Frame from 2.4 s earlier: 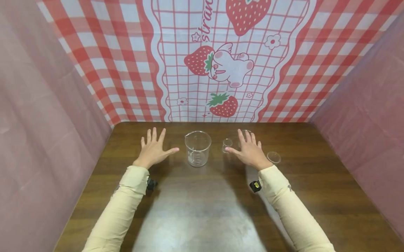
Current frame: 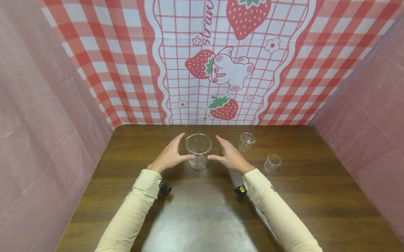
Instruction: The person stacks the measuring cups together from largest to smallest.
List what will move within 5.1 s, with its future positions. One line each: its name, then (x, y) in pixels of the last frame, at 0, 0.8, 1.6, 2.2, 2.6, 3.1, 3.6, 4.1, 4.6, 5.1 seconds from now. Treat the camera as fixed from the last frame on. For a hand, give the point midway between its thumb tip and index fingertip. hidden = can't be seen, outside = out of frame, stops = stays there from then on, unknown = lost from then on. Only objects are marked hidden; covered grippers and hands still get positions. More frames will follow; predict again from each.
large glass beaker: (198, 151) (198, 151) (199, 151) (199, 151) (200, 150) (205, 153) (210, 161) (212, 173) (213, 177) (214, 178)
left hand: (193, 144) (196, 146) (198, 147) (198, 147) (200, 147) (204, 150) (209, 158) (211, 170) (212, 176) (213, 177)
right hand: (216, 146) (209, 149) (208, 149) (208, 148) (210, 148) (215, 151) (220, 159) (223, 171) (223, 176) (224, 177)

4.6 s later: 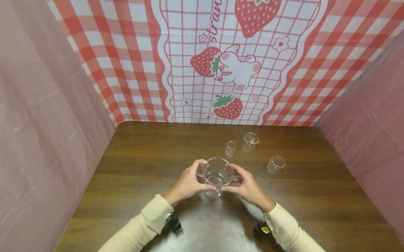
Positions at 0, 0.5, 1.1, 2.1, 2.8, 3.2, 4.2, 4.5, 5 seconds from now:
right hand: (227, 176) (227, 178) (227, 178) (234, 173) (245, 149) (249, 139) (249, 136) (249, 138) (252, 135)

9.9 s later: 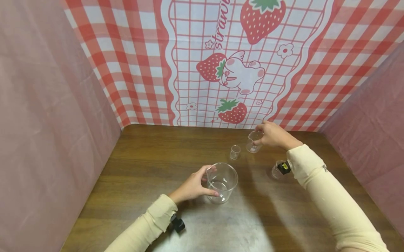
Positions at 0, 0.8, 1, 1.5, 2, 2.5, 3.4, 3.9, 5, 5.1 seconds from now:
medium glass beaker with spout: (255, 141) (251, 143) (249, 144) (241, 147) (235, 154) (230, 161) (224, 174) (222, 176) (220, 181) (220, 182)
right hand: (257, 138) (253, 139) (251, 139) (244, 144) (236, 151) (232, 158) (226, 168) (224, 172) (221, 177) (220, 178)

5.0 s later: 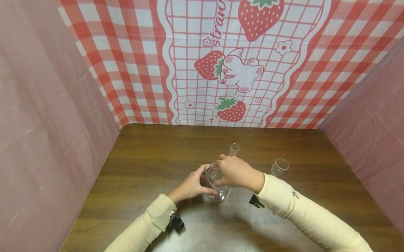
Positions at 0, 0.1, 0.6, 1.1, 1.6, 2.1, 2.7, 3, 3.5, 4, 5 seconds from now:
medium glass beaker with spout: (219, 180) (219, 181) (219, 184) stops
right hand: (220, 176) (219, 177) (218, 179) (217, 181) (219, 182) (219, 182) (219, 181) (219, 180) (217, 175) (218, 167) (230, 151)

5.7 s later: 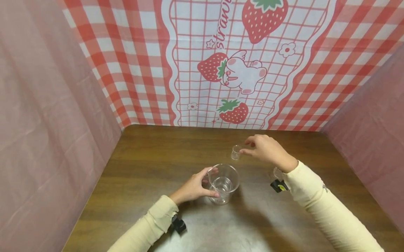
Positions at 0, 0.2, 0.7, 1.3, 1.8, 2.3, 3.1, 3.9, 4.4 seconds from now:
right hand: (245, 147) (248, 147) (254, 144) (259, 144) (263, 145) (272, 147) (280, 153) (285, 164) (285, 165)

